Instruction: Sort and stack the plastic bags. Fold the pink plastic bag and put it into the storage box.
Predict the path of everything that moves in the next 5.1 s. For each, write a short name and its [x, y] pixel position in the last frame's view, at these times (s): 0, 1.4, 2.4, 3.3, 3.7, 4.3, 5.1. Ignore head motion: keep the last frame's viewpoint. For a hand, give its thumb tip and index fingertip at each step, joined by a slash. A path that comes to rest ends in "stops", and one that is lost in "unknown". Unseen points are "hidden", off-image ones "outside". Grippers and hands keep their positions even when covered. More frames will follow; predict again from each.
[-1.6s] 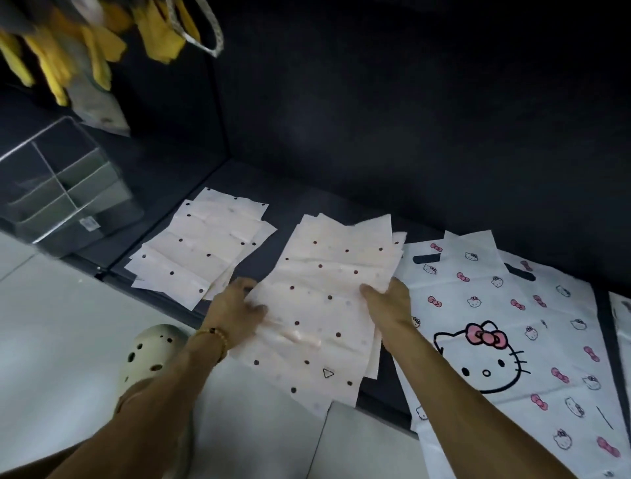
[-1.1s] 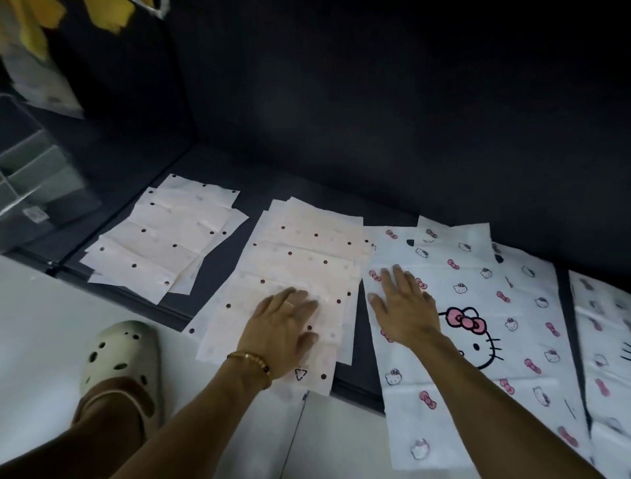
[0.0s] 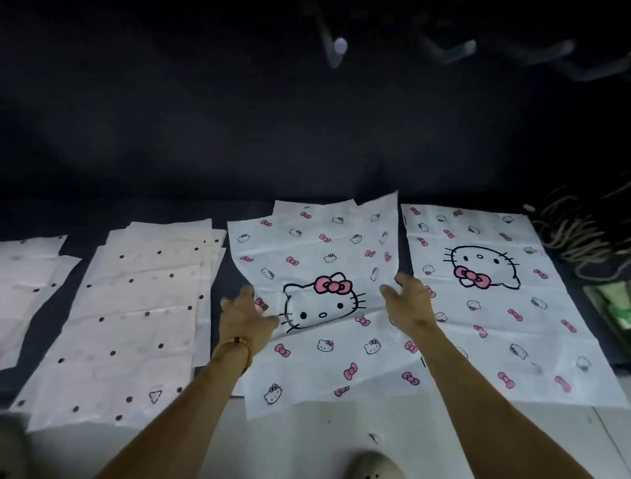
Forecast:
stack of white Hello Kitty bags: [320, 301] [355, 306] [348, 277] stops
stack of small pink dotted bags: [25, 286] [25, 286] [25, 286] [21, 295] [31, 258] outside outside
small pink dotted bag: hidden hidden hidden outside [20, 253] outside outside
left hand: [274, 320]/[260, 304] [313, 326]/[303, 307] outside outside [8, 289]/outside outside outside
right hand: [384, 285]/[382, 286] [427, 301]/[422, 294] [123, 277]/[103, 277] [7, 317]/[10, 292] [31, 271]/[34, 252] outside outside/[3, 354]

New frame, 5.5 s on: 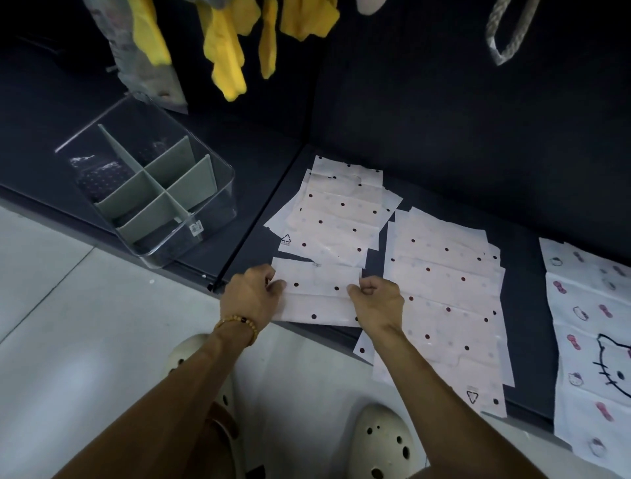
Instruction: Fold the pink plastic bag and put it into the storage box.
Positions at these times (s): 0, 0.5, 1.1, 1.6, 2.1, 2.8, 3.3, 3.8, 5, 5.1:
left hand: [280, 279]/[265, 293] [298, 304]/[303, 287] [303, 308]/[303, 287] [304, 305]/[308, 278] [299, 303]/[308, 279] [289, 274]/[266, 281] [269, 295]/[291, 279] [273, 293]/[287, 270] [311, 315]/[304, 298] [306, 297]/[305, 298]
right hand: [352, 284]/[353, 285] [355, 284]/[354, 288] [309, 309]/[306, 280] [357, 331]/[352, 305] [343, 309]/[346, 302] [353, 274]/[354, 279] [349, 272]/[355, 276] [288, 313]/[302, 271] [327, 296]/[324, 306] [330, 297]/[325, 301]

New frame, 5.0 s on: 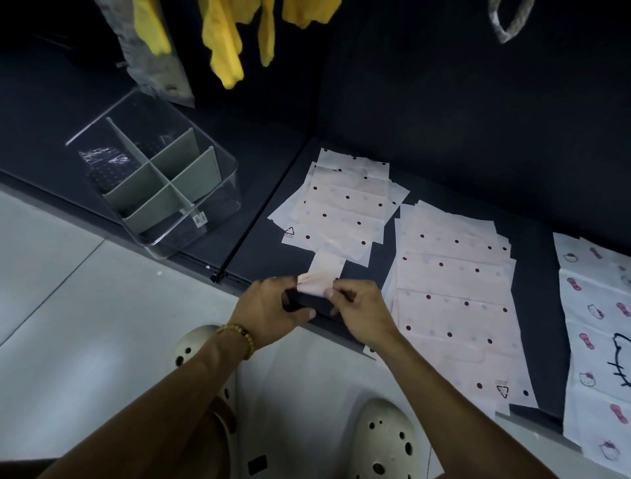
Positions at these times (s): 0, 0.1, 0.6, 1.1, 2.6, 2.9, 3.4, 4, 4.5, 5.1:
small pink dotted bag: [320, 277] [322, 277] [327, 281] [334, 284] [337, 289] [281, 255] [181, 211] [220, 199] [176, 194] [167, 178]
clear storage box with dividers: [156, 175] [156, 175] [156, 175] [156, 175] [156, 175] [156, 175] [155, 169] [172, 183] [148, 177] [135, 162]
left hand: [312, 307]/[306, 290] [308, 289]/[306, 290] [318, 286]/[307, 270] [327, 283]/[330, 270] [329, 274]/[336, 273] [275, 245]/[272, 241] [135, 241]/[135, 212] [176, 236]/[163, 226] [157, 218]/[170, 217] [174, 185]/[179, 179]
right hand: [329, 289]/[325, 299] [331, 289]/[326, 294] [345, 283]/[339, 287] [353, 278]/[355, 267] [342, 305]/[356, 269] [293, 243]/[288, 245] [191, 208]/[188, 210] [230, 207]/[226, 205] [175, 197]/[176, 201] [250, 174]/[244, 174]

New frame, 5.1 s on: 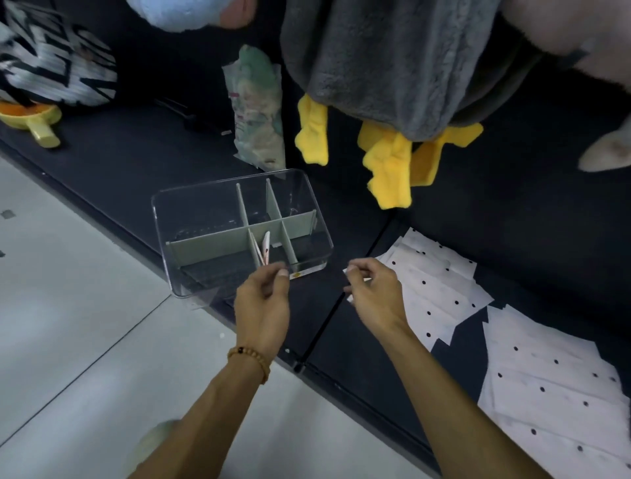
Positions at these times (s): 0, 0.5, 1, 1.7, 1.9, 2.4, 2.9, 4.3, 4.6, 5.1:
small pink dotted bag: hidden [421, 292] [416, 305] [397, 379] [395, 375] [400, 375] [396, 375] [400, 370] [396, 380] [392, 375]
left hand: [282, 270]/[286, 263] [386, 304]/[387, 277] [389, 326]/[388, 316] [353, 361]/[346, 377] [357, 352]/[347, 366] [377, 364]/[371, 351] [368, 387]/[376, 358] [367, 374]/[376, 360] [357, 361]/[346, 382] [356, 354]/[346, 367]
right hand: [352, 265]/[345, 264] [421, 326]/[423, 307] [435, 346]/[426, 342] [437, 396]/[440, 413] [439, 385]/[440, 408] [434, 376]/[438, 391] [447, 378]/[454, 385] [433, 394]/[431, 395] [432, 380]/[436, 385] [426, 363]/[431, 372]

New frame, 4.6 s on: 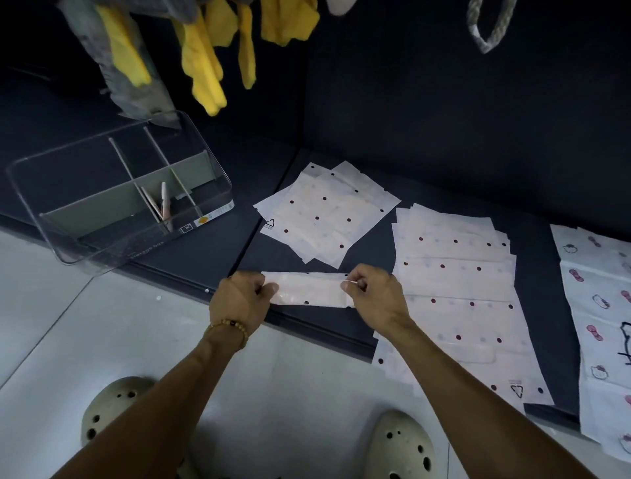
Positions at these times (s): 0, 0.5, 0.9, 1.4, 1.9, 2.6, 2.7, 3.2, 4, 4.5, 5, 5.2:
left hand: [272, 282]/[257, 300] [271, 277]/[262, 290] [276, 296]/[282, 284] [281, 295]/[285, 278] [281, 320]/[279, 306] [306, 311]/[297, 313] [300, 301]/[289, 314] [296, 297]/[285, 284] [298, 308]/[292, 305] [288, 294]/[295, 273] [299, 281]/[299, 270] [296, 284]/[297, 282]
right hand: [343, 281]/[347, 285] [339, 270]/[344, 276] [339, 270]/[345, 274] [303, 317]/[311, 274] [317, 317]/[324, 291] [318, 301]/[315, 307] [321, 298]/[320, 308] [314, 285]/[318, 289] [325, 308]/[329, 285] [327, 310]/[329, 283] [325, 312]/[328, 281] [323, 302]/[320, 284]

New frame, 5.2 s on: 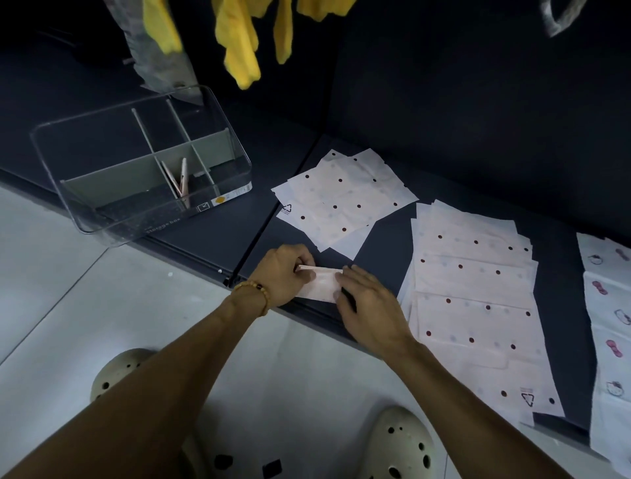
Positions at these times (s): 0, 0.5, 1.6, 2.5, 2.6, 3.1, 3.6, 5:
small pink dotted bag: [320, 283] [239, 212] [185, 174] [197, 173] stops
small pink dotted bag: hidden hidden hidden [327, 217] [337, 226] [322, 276] stops
left hand: [310, 272]/[311, 271] [218, 202]/[213, 200] [169, 179]/[168, 174] [309, 235]/[297, 204] [311, 257]/[309, 224] [299, 275]/[301, 269] [290, 266]/[279, 284] [300, 303]/[306, 282]
right hand: [336, 292]/[334, 274] [252, 198]/[245, 198] [191, 168]/[190, 174] [350, 246]/[340, 235] [354, 255]/[343, 255] [352, 292]/[348, 293] [367, 281]/[368, 295] [333, 309]/[329, 278]

